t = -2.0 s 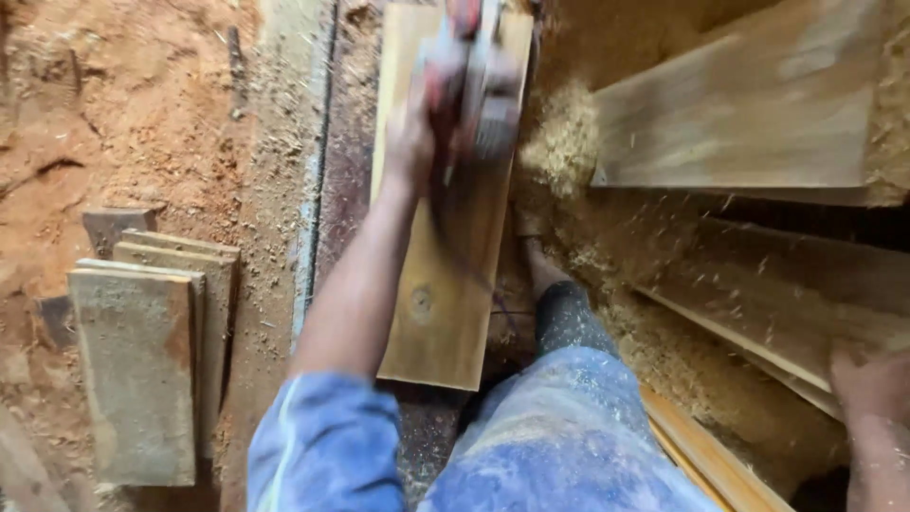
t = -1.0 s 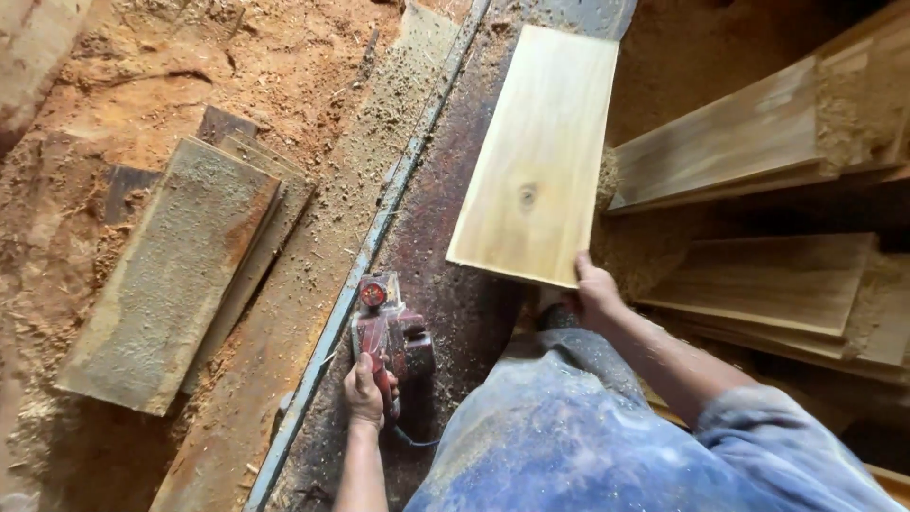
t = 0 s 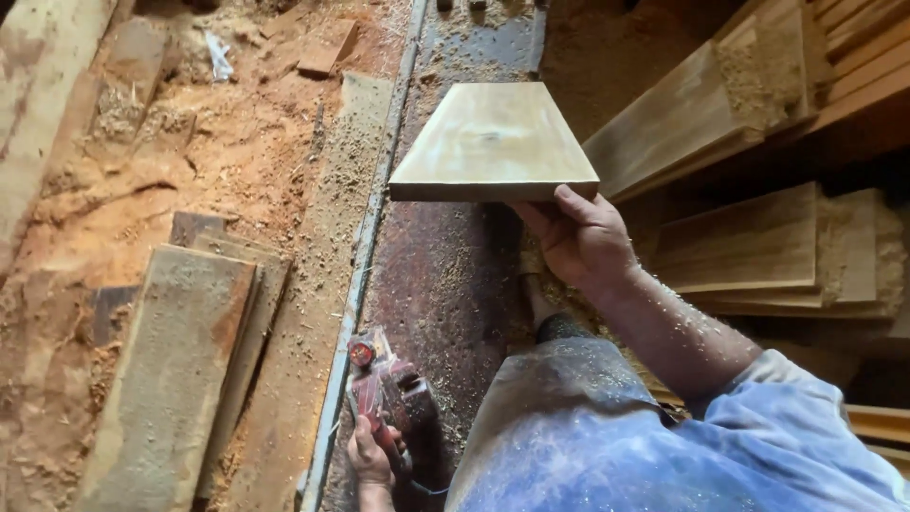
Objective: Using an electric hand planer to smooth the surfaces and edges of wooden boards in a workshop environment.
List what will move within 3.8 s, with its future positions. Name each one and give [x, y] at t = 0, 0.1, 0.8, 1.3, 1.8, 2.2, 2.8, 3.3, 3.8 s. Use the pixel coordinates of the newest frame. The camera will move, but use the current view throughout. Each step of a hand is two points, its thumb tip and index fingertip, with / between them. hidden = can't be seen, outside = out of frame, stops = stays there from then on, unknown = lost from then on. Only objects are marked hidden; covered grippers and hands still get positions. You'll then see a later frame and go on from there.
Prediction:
red electric hand planer: [384, 398] [383, 400] [384, 398] [381, 402] [383, 403] [383, 401] [386, 395] [383, 392] [476, 304]
pale wooden board with a knot: [495, 134] [496, 131] [481, 133] [476, 135] [489, 128] [474, 124] [502, 164] [495, 211] [480, 178]
left hand: [358, 418]/[384, 416] [357, 417]/[383, 414] [355, 418]/[382, 418] [355, 423]/[383, 421] [354, 423]/[383, 419] [357, 423]/[383, 417] [398, 419]/[383, 427] [397, 424]/[387, 419] [487, 340]/[469, 325]
right hand: [558, 189]/[554, 159] [556, 186]/[555, 163] [526, 191]/[517, 171] [525, 180]/[520, 167] [503, 167]/[536, 104] [475, 160]/[503, 86] [593, 192]/[541, 199] [542, 292]/[536, 310] [533, 257]/[540, 257]

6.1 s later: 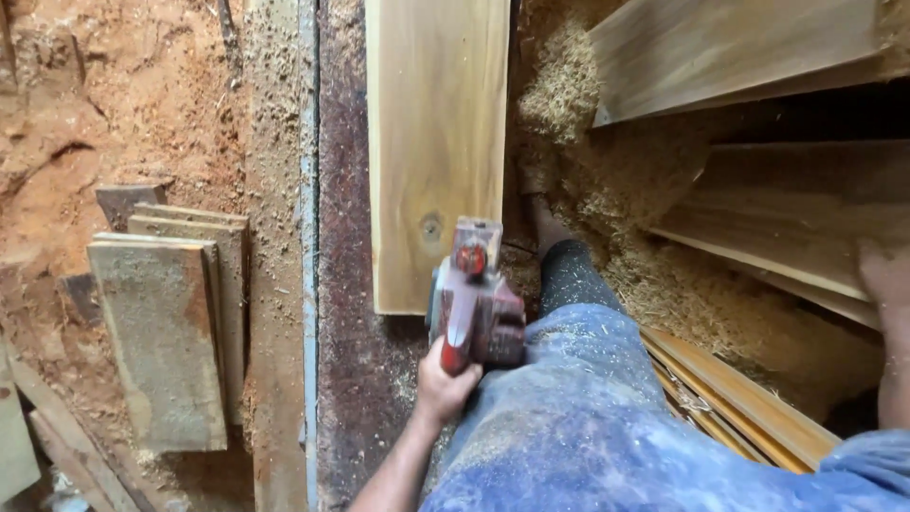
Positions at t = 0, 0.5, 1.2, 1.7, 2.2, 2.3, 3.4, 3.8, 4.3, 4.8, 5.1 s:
red electric hand planer: [475, 306] [480, 261] [493, 37] [442, 55] [377, 347] [374, 356] [358, 169] outside [362, 155] [394, 366] [393, 327]
pale wooden board with a knot: [438, 128] [438, 128] [438, 128] [438, 128] [438, 128] [438, 128] [450, 124] [447, 118] [457, 113] [448, 159] [447, 162]
left hand: [476, 368]/[468, 342] [485, 321]/[471, 310] [491, 87]/[486, 71] [406, 49]/[428, 94] [357, 385]/[380, 397] [355, 397]/[378, 405] [338, 201]/[362, 225] outside/[371, 17] [340, 171]/[360, 203] [376, 418]/[394, 423] [376, 376]/[393, 386]

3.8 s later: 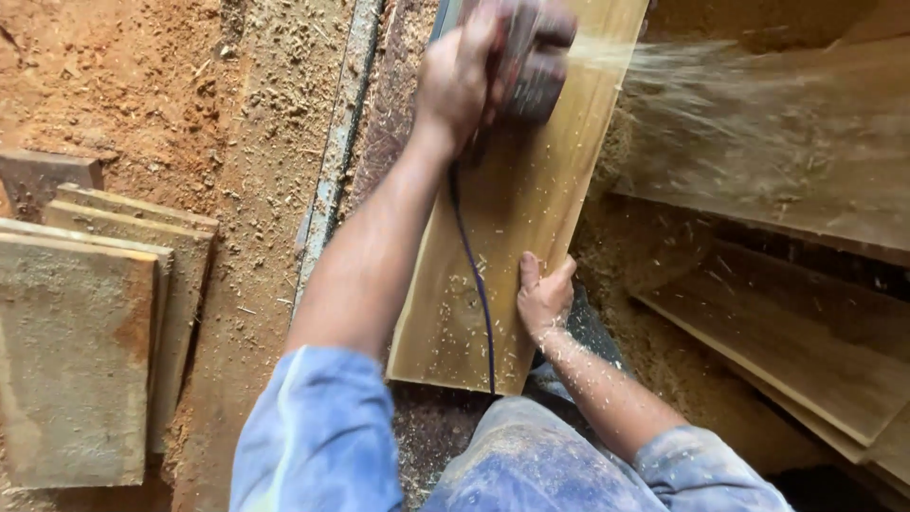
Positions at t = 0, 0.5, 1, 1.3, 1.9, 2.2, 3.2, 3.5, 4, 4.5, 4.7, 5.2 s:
red electric hand planer: [505, 50] [462, 236] [413, 437] [425, 401] [483, 241] [542, 92] [448, 433] [474, 376] [529, 216] [609, 63] [536, 229] [472, 438]
pale wooden board with a knot: [519, 178] [529, 174] [498, 213] [497, 216] [528, 186] [516, 191] [493, 212] [499, 213] [508, 186] [522, 189] [505, 190] [489, 215]
left hand: [484, 10]/[496, 69] [433, 250]/[443, 285] [391, 500]/[403, 498] [403, 458]/[413, 462] [460, 263]/[465, 289] [528, 110]/[530, 61] [426, 494]/[436, 492] [450, 423]/[456, 431] [499, 236]/[497, 267] outside/[597, 39] [500, 237]/[503, 275] [454, 499]/[461, 495]
right hand: [527, 255]/[562, 257] [540, 255]/[552, 254] [542, 245]/[550, 238] [547, 246]/[554, 240] [541, 249]/[549, 244] [547, 259]/[551, 254] [551, 253]/[556, 242] [548, 261]/[552, 249] [554, 260]/[554, 247] [549, 267]/[555, 253] [547, 260]/[554, 248] [548, 256]/[560, 249]

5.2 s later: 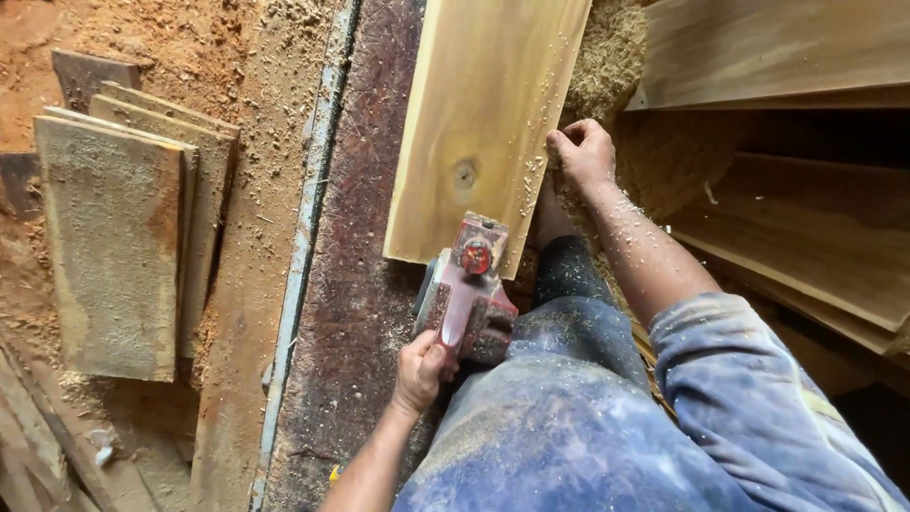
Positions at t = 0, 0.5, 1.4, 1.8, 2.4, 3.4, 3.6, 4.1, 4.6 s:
red electric hand planer: [466, 299] [516, 143] [571, 34] [496, 307] [554, 134] [359, 274] [336, 357] [343, 372] [341, 368]
pale wooden board with a knot: [491, 88] [491, 69] [491, 69] [491, 69] [491, 69] [491, 69] [495, 74] [495, 63] [481, 31]
left hand: [445, 347]/[455, 356] [488, 168]/[492, 199] [543, 52]/[530, 90] [466, 350]/[474, 367] [515, 153]/[519, 185] [305, 290]/[351, 324] [300, 385]/[337, 394] [315, 401]/[346, 390] [310, 396]/[348, 392]
right hand: [550, 133]/[564, 130] [554, 193]/[552, 188] [537, 216]/[544, 211] [615, 279]/[622, 282] [633, 273]/[640, 276] [565, 221]/[551, 230] [511, 236]/[508, 260] [644, 262]/[541, 244] [544, 246]/[540, 216]

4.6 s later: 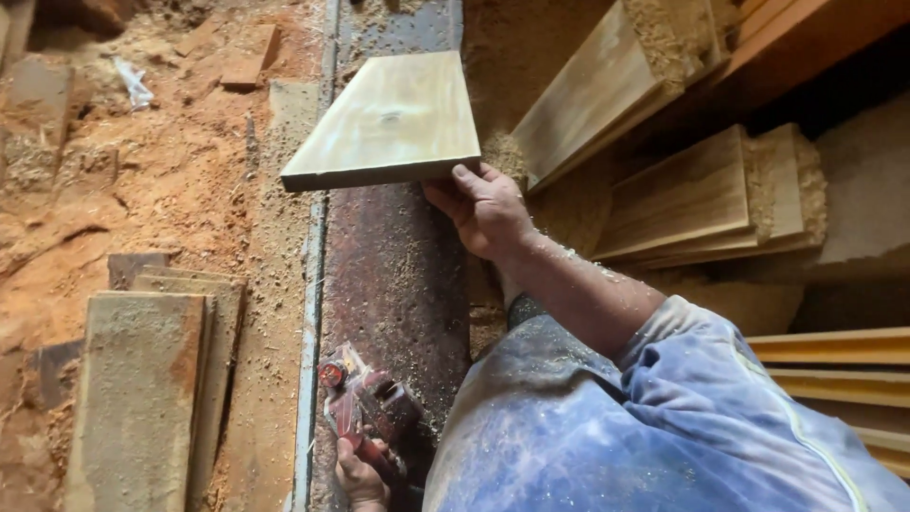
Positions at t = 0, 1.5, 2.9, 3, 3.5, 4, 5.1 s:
red electric hand planer: [363, 410] [363, 407] [362, 411] [363, 411] [363, 410] [356, 359] [387, 217]
pale wooden board with a knot: [398, 117] [393, 160] [395, 168] [391, 154] [384, 138] [392, 167] [379, 155]
left hand: [339, 441]/[374, 437] [386, 435]/[380, 439] [383, 437]/[374, 436] [382, 438]/[364, 430] [387, 438]/[378, 440] [372, 396]/[360, 382] [414, 253]/[395, 253]
right hand: [457, 167]/[451, 160] [410, 283]/[426, 231] [412, 294]/[426, 230] [414, 295]/[427, 232] [416, 294]/[426, 231] [416, 294]/[425, 234] [411, 289]/[417, 231]

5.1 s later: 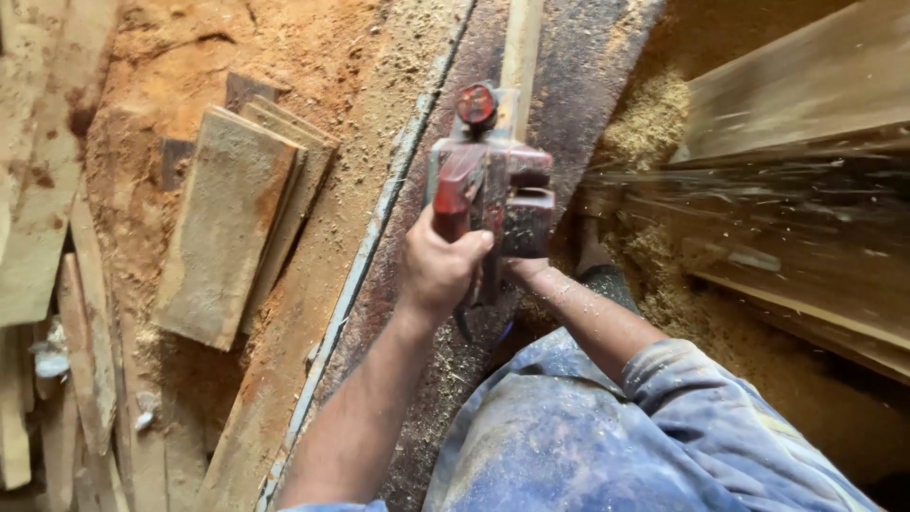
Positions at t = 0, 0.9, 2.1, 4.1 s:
red electric hand planer: [486, 182] [496, 153] [514, 130] [520, 95]
pale wooden board with a knot: [520, 64] [528, 48] [531, 48] [536, 36]
left hand: [497, 239]/[478, 225] [502, 204]/[485, 193] [513, 178]/[500, 164] [518, 135]/[509, 128]
right hand: [487, 235]/[520, 177] [478, 261]/[498, 196] [516, 229]/[521, 190] [489, 254]/[519, 203]

